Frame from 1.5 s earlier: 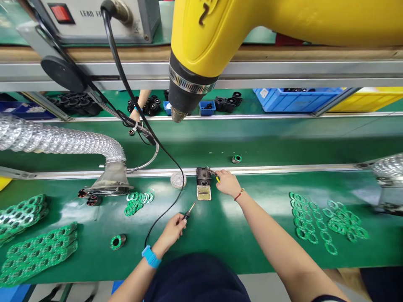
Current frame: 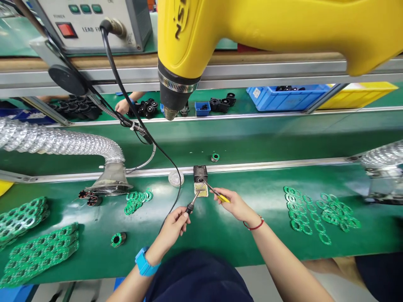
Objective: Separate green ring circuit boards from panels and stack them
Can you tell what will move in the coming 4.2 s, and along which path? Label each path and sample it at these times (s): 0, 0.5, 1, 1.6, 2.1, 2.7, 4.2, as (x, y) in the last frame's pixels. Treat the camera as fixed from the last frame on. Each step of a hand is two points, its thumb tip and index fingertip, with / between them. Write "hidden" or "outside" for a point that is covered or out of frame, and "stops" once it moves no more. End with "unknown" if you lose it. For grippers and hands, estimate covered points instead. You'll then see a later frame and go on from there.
black-handled soldering iron: (190, 208) (190, 208) (191, 209) (186, 215) (182, 210) (185, 211) (189, 214)
yellow-handled pliers: (220, 195) (220, 197) (221, 199) (218, 203) (208, 209) (210, 202) (216, 211)
left hand: (205, 212)/(204, 213) (204, 213)/(204, 215) (205, 215)/(204, 216) (198, 215)/(204, 221) (197, 213)/(194, 216) (199, 216)/(196, 218) (203, 215)/(208, 219)
right hand: (236, 204)/(225, 196) (237, 205)/(224, 195) (237, 207)/(225, 197) (240, 212)/(220, 200) (218, 206)/(216, 203) (224, 209)/(218, 202) (235, 221)/(215, 204)

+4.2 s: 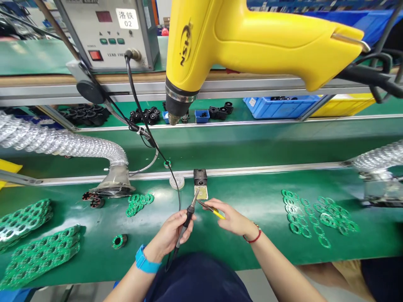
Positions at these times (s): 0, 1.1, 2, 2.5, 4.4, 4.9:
black-handled soldering iron: (190, 213) (183, 204) (178, 198) (184, 209) (176, 251) (152, 257)
yellow-handled pliers: (215, 211) (208, 208) (196, 246) (195, 217) hidden hidden
left hand: (203, 214)/(208, 219) (201, 206)/(198, 206) (196, 205)/(192, 208) (201, 211)/(196, 213) (179, 248)/(189, 244) (165, 249)/(162, 249)
right hand: (234, 222)/(215, 205) (220, 228)/(214, 206) (216, 261)/(200, 235) (214, 246)/(203, 218) unknown

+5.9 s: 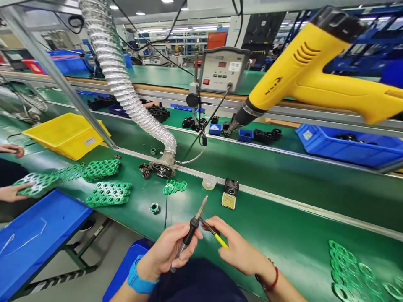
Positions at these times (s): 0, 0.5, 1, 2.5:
black-handled soldering iron: (194, 224) (192, 204) (204, 214) (210, 213)
yellow-handled pliers: (217, 235) (217, 241) (224, 228) (238, 221)
left hand: (205, 224)/(212, 236) (210, 211)/(206, 217) (219, 219)/(216, 225) (224, 221)/(219, 226)
right hand: (240, 252)/(216, 229) (240, 262)/(219, 239) (246, 249)/(226, 228) (256, 240)/(239, 219)

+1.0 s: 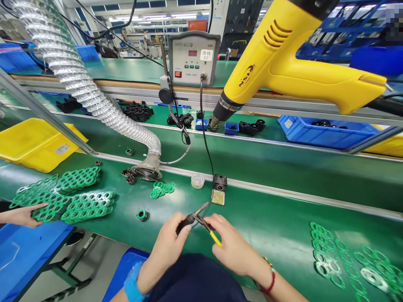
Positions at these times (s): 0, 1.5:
yellow-handled pliers: (211, 232) (225, 223)
right hand: (234, 251)/(213, 231) (244, 240)/(227, 219)

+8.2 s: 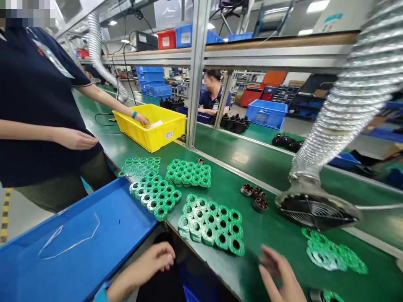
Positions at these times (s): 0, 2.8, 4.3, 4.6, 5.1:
stack of green ring circuit board panels: (212, 224) (221, 227) (216, 240) (216, 245) (219, 246)
left hand: (190, 261)/(190, 262) (214, 221)/(216, 209) (238, 197)/(238, 193) stops

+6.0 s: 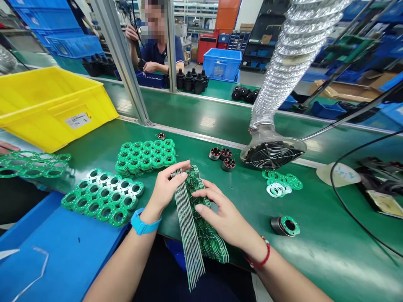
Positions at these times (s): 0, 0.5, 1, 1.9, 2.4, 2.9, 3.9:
right hand: (210, 206)/(203, 197) (206, 210)/(202, 190) (202, 213)/(201, 202) (209, 210)/(199, 197) (196, 217)/(202, 204) (201, 215)/(202, 204) (198, 219)/(201, 204)

